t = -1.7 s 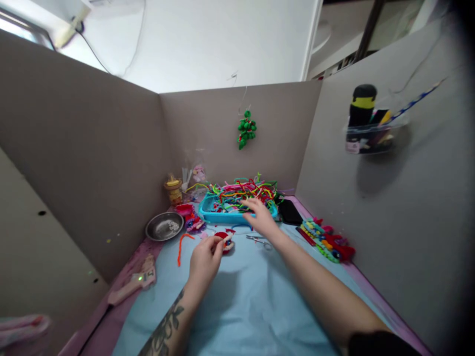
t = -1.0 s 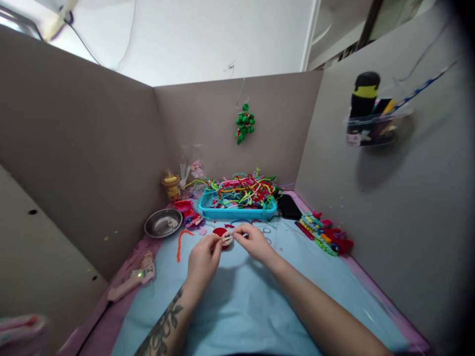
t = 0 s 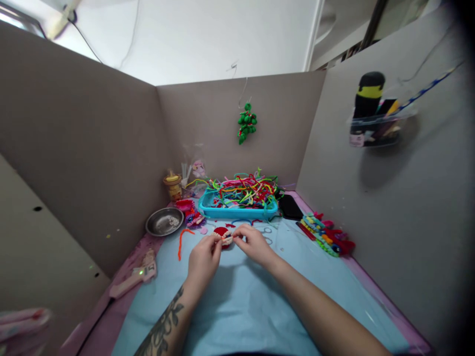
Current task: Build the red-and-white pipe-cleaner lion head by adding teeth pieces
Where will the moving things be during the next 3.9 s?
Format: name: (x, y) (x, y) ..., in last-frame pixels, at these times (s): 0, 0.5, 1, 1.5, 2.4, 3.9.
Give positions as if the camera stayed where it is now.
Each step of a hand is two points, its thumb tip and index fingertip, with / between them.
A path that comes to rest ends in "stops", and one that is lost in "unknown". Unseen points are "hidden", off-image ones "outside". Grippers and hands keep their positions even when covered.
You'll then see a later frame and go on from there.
cream pipe cleaner: (226, 238) (221, 239) (222, 239) (223, 235) (212, 247) (172, 304)
translucent white glue stick: hidden hidden hidden hidden (236, 219) (229, 257)
left hand: (220, 242)/(223, 243) (222, 245)/(223, 248) (217, 242)/(219, 245) (218, 239)/(221, 241) (215, 245)/(216, 247) (225, 254)/(228, 259)
right hand: (234, 238)/(230, 239) (237, 238)/(234, 242) (263, 200)/(258, 199) (259, 202)/(259, 205) (248, 226)/(242, 225) (233, 260)/(225, 262)

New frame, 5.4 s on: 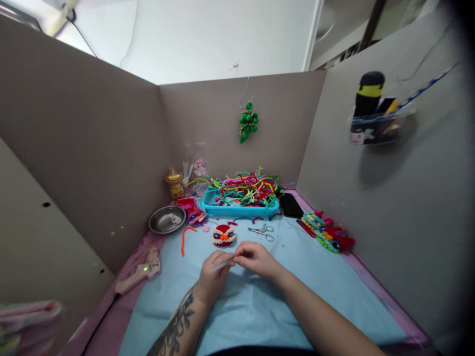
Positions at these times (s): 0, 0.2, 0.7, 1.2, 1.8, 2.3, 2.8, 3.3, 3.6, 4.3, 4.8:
cream pipe cleaner: (187, 295) (187, 295) (232, 252) (230, 253) (234, 260) (234, 259) (231, 251) (231, 249) (227, 250) (231, 253) (231, 253)
translucent white glue stick: (226, 263) (225, 259) (226, 250) (220, 254) (223, 271) (222, 268) (223, 250) (225, 247) (224, 248) stops
left hand: (231, 262)/(237, 258) (231, 260)/(235, 257) (231, 255)/(232, 256) (231, 253)/(230, 261) (232, 265)/(233, 264) (231, 262)/(233, 263) (230, 254)/(231, 255) (229, 252)/(230, 256) (226, 249)/(225, 258) (228, 255)/(230, 254) (229, 256)/(231, 256)
right hand: (234, 259)/(234, 261) (236, 258)/(233, 262) (237, 252)/(234, 255) (236, 255)/(232, 255) (238, 263)/(231, 260) (236, 258)/(235, 261) (239, 253)/(236, 254) (239, 254)/(229, 250) (237, 259)/(226, 256) (235, 255)/(232, 255) (235, 255)/(233, 256)

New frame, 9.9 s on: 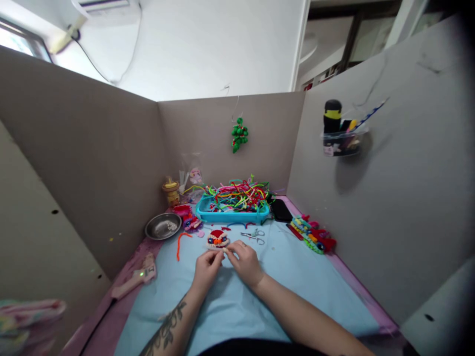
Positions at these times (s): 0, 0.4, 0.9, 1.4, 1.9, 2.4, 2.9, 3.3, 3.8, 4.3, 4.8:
cream pipe cleaner: (224, 250) (224, 254) (222, 253) (223, 254) (223, 254) (225, 253) (222, 255) (223, 256) (224, 251) (225, 254) (208, 221)
translucent white glue stick: (218, 250) (217, 252) (217, 252) (217, 252) (218, 254) (222, 253) (226, 255) (221, 255) (221, 250) (221, 253) (217, 220)
left hand: (222, 253)/(225, 258) (224, 253)/(223, 265) (222, 257)/(227, 254) (221, 255)/(224, 258) (222, 256)/(225, 260) (222, 255)/(223, 262) (219, 254)/(222, 258) (221, 257)/(225, 253) (220, 256)/(224, 256) (222, 257)/(223, 261) (207, 222)/(208, 228)
right hand: (228, 251)/(227, 253) (228, 255)/(227, 258) (227, 257)/(222, 254) (226, 258)/(221, 258) (227, 256)/(224, 260) (230, 254)/(229, 260) (225, 260)/(223, 255) (225, 258)/(223, 259) (229, 251)/(229, 255) (230, 255)/(229, 256) (237, 250)/(242, 237)

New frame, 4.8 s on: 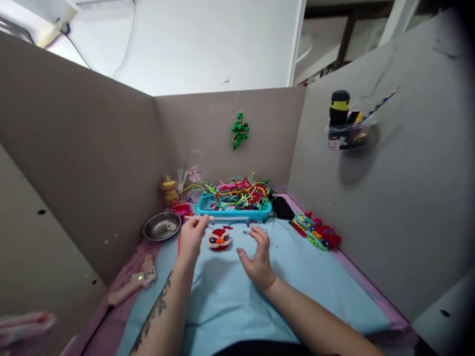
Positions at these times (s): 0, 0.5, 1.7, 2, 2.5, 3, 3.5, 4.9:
red-and-white pipe-cleaner lion head: (220, 239) (217, 241) (218, 236) (216, 229) stops
cream pipe cleaner: (210, 220) (207, 261) (205, 263) (214, 266) (212, 266) (214, 269) (212, 270) (216, 266)
translucent white glue stick: (219, 219) (213, 215) (228, 223) (237, 234) (237, 235) (239, 236) (239, 236) (230, 235)
left hand: (209, 220)/(210, 226) (201, 218)/(202, 221) (214, 226)/(215, 228) (229, 233)/(232, 235) (230, 235)/(231, 234) (229, 234)/(229, 242) (228, 233)/(227, 242) (229, 234)/(230, 238)
right hand: (241, 249)/(246, 236) (217, 255)/(220, 260) (228, 238)/(229, 231) (234, 231)/(234, 234) (233, 233)/(234, 234) (230, 234)/(233, 235) (229, 235)/(232, 235) (234, 232)/(233, 236)

